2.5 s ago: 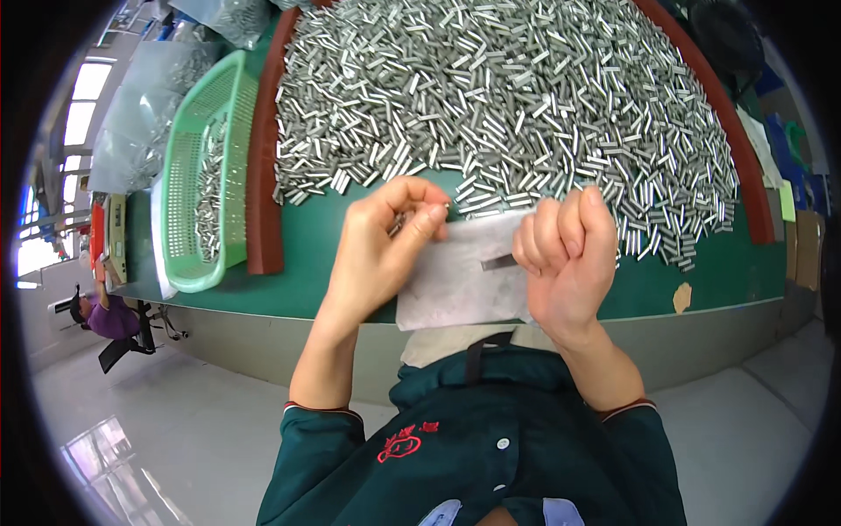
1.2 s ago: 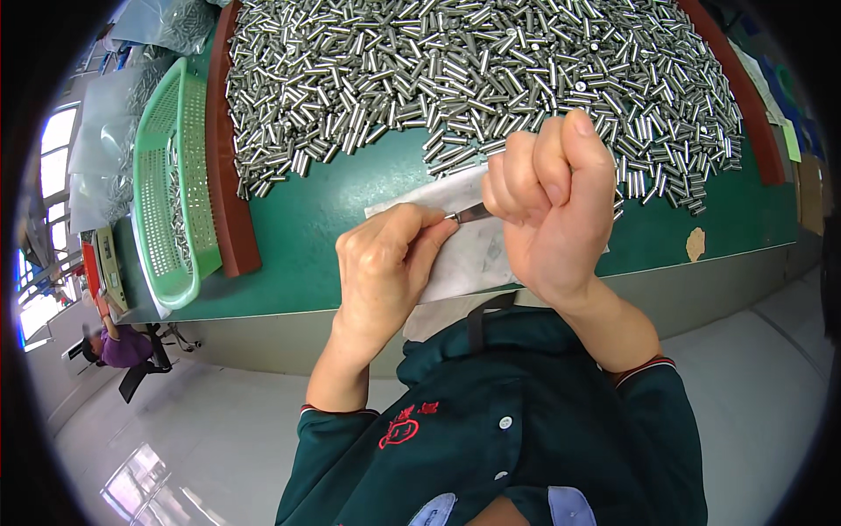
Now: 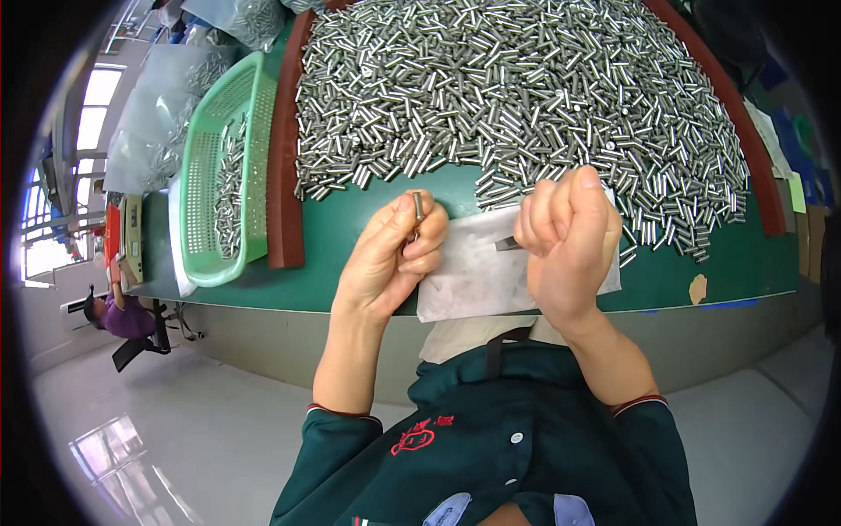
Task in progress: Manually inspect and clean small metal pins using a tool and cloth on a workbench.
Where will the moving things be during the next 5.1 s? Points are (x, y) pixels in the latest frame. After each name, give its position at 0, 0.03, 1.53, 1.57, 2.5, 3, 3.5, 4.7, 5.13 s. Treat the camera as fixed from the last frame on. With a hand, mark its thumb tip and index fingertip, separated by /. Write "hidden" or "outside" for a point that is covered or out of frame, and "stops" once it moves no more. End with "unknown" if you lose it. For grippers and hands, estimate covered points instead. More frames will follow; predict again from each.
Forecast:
handful of small metal pins: (417, 217) (416, 218) (386, 184) (385, 185) (396, 183) hidden hidden (382, 188) (379, 189)
left hand: (398, 192)/(416, 216) (398, 193)/(416, 214) (376, 148)/(401, 152) (373, 145)/(398, 152) (423, 168)/(416, 169) (416, 190)/(424, 172) (444, 186)/(441, 178) (401, 175)/(396, 171) (405, 175)/(409, 163)

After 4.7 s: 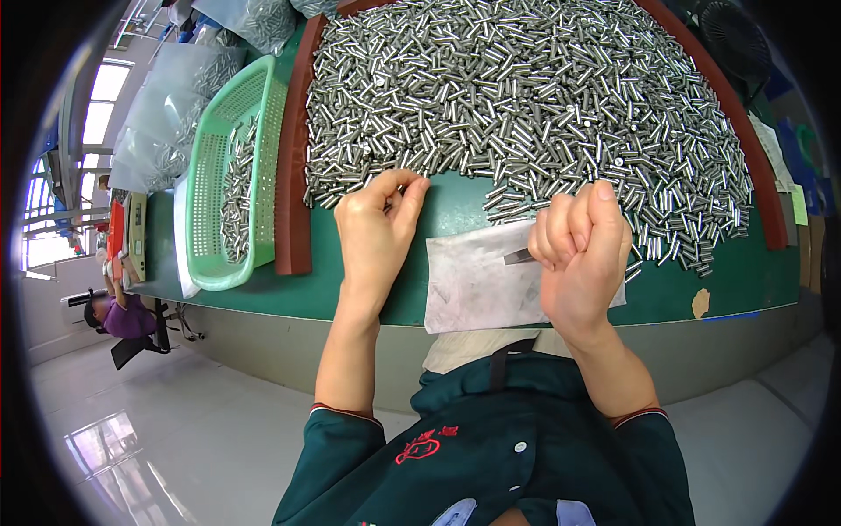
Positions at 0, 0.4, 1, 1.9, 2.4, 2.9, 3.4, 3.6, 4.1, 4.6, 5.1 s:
left hand: (414, 188)/(410, 183) (418, 187)/(423, 176) (420, 188)/(421, 191) (392, 177)/(417, 172) (230, 165)/(211, 153) (415, 196)/(402, 191) (369, 186)/(371, 167) (373, 184)/(382, 166) (381, 184)/(375, 191) (398, 186)/(378, 186) (390, 185)/(380, 191)

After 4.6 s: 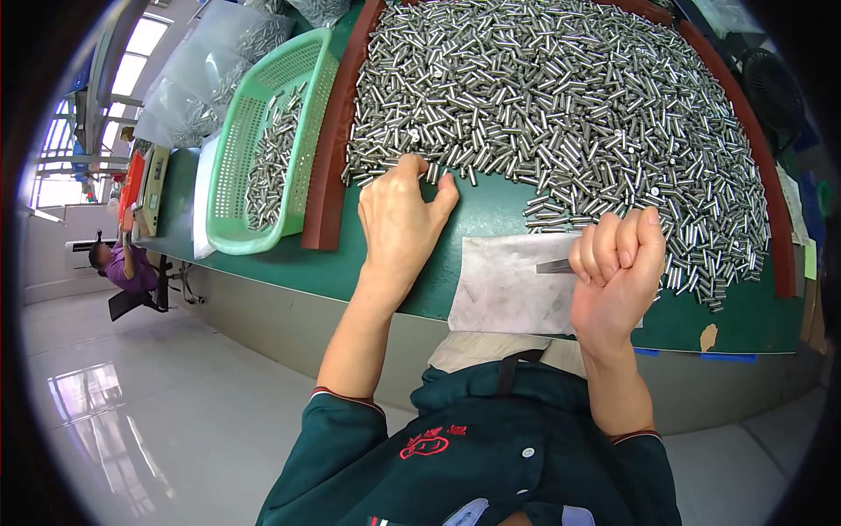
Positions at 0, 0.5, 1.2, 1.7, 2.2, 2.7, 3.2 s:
handful of small metal pins: hidden hidden (479, 177) (477, 176) (473, 170) (457, 173) (442, 168)
left hand: (439, 180)/(419, 177) (431, 178)/(420, 181) (479, 188)/(482, 185) (479, 183)/(484, 176) (462, 166)/(489, 166) (439, 166)/(481, 167) (422, 155)/(452, 163)

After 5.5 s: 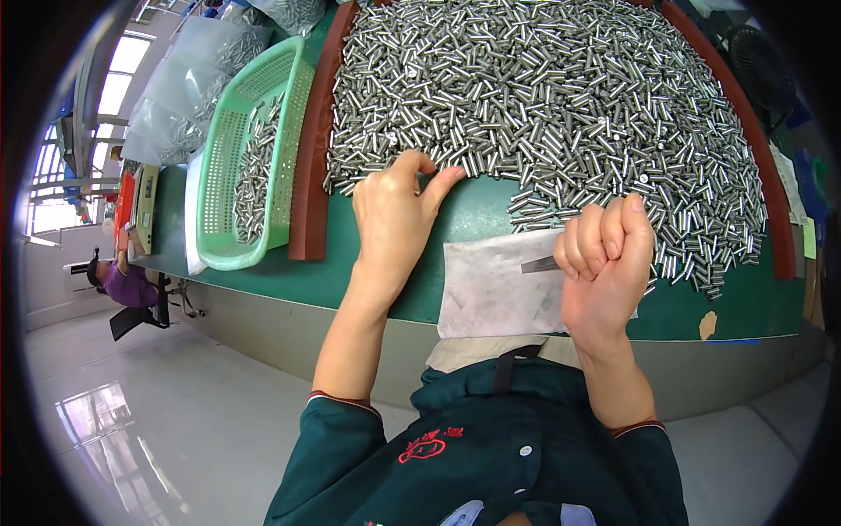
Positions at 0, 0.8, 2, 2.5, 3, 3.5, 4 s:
handful of small metal pins: hidden hidden (456, 170) (459, 172) (457, 174) (506, 256) (505, 265)
left hand: (448, 172)/(424, 175) (431, 186)/(428, 185) (452, 178)/(460, 170) (452, 181)/(461, 174) (451, 184)/(460, 177) (464, 277)/(485, 257) (493, 277)/(486, 268)

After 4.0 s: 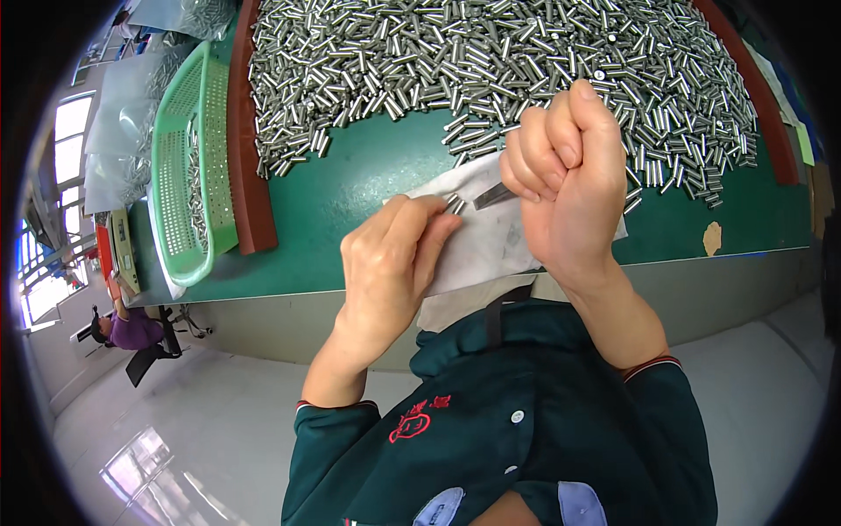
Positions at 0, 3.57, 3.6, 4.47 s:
handful of small metal pins: (455, 204) (469, 213) stops
right hand: (575, 89)/(574, 159) (571, 101)/(568, 180) (571, 102)/(568, 180) (562, 90)/(556, 171)

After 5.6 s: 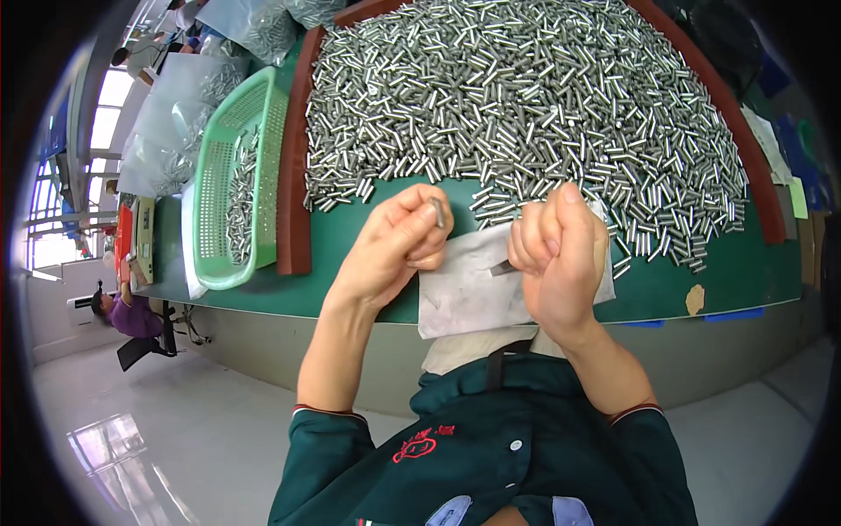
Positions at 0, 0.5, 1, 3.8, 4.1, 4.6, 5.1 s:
handful of small metal pins: (438, 213) (441, 197) (433, 196) hidden hidden hidden hidden
small metal pin: hidden hidden hidden (440, 187) (481, 265) (487, 266) hidden
left hand: (437, 211)/(444, 218) (436, 200)/(447, 195) (424, 193)/(444, 191) (434, 194)/(439, 188) (466, 276)/(472, 260) (471, 276)/(473, 267) unknown
right hand: (570, 184)/(557, 245) (572, 178)/(563, 239) (578, 180)/(565, 241) (579, 182)/(569, 242) (577, 173)/(568, 232) (585, 178)/(573, 243) unknown

